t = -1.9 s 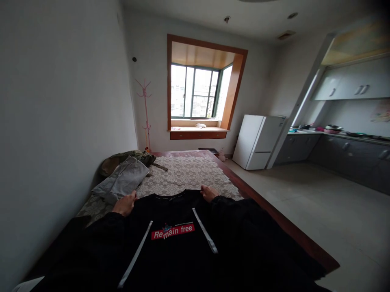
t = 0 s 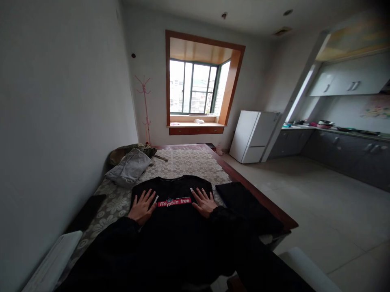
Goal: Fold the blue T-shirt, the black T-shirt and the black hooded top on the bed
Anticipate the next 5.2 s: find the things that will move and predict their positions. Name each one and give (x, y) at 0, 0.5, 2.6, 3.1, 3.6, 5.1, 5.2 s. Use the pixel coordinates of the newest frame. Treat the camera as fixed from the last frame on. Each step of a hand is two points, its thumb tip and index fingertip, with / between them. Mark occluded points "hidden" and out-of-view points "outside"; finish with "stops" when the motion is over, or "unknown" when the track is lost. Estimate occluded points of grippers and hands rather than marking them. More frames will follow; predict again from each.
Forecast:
black top with red "Remain free" print: (175, 225) (175, 225) hidden (176, 249) (176, 240) (171, 204) (171, 204)
left hand: (156, 200)/(156, 189) (152, 214)/(150, 202) unknown
right hand: (192, 199)/(191, 188) (199, 220)/(199, 205) unknown

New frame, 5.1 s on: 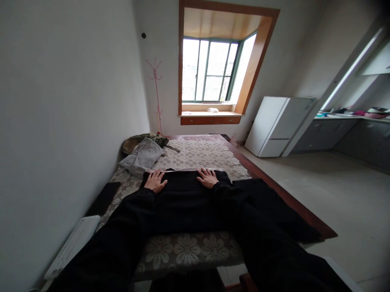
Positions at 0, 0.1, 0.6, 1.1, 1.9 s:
black top with red "Remain free" print: (183, 199) (183, 199) (183, 199) (186, 202) (188, 213)
left hand: (166, 181)/(166, 171) (166, 180)/(164, 170) (155, 228)/(155, 205) (133, 236)/(133, 240) (121, 258)/(124, 260)
right hand: (198, 178)/(197, 170) (199, 176)/(199, 168) (218, 229)/(214, 208) (251, 228)/(246, 229) (267, 246)/(259, 248)

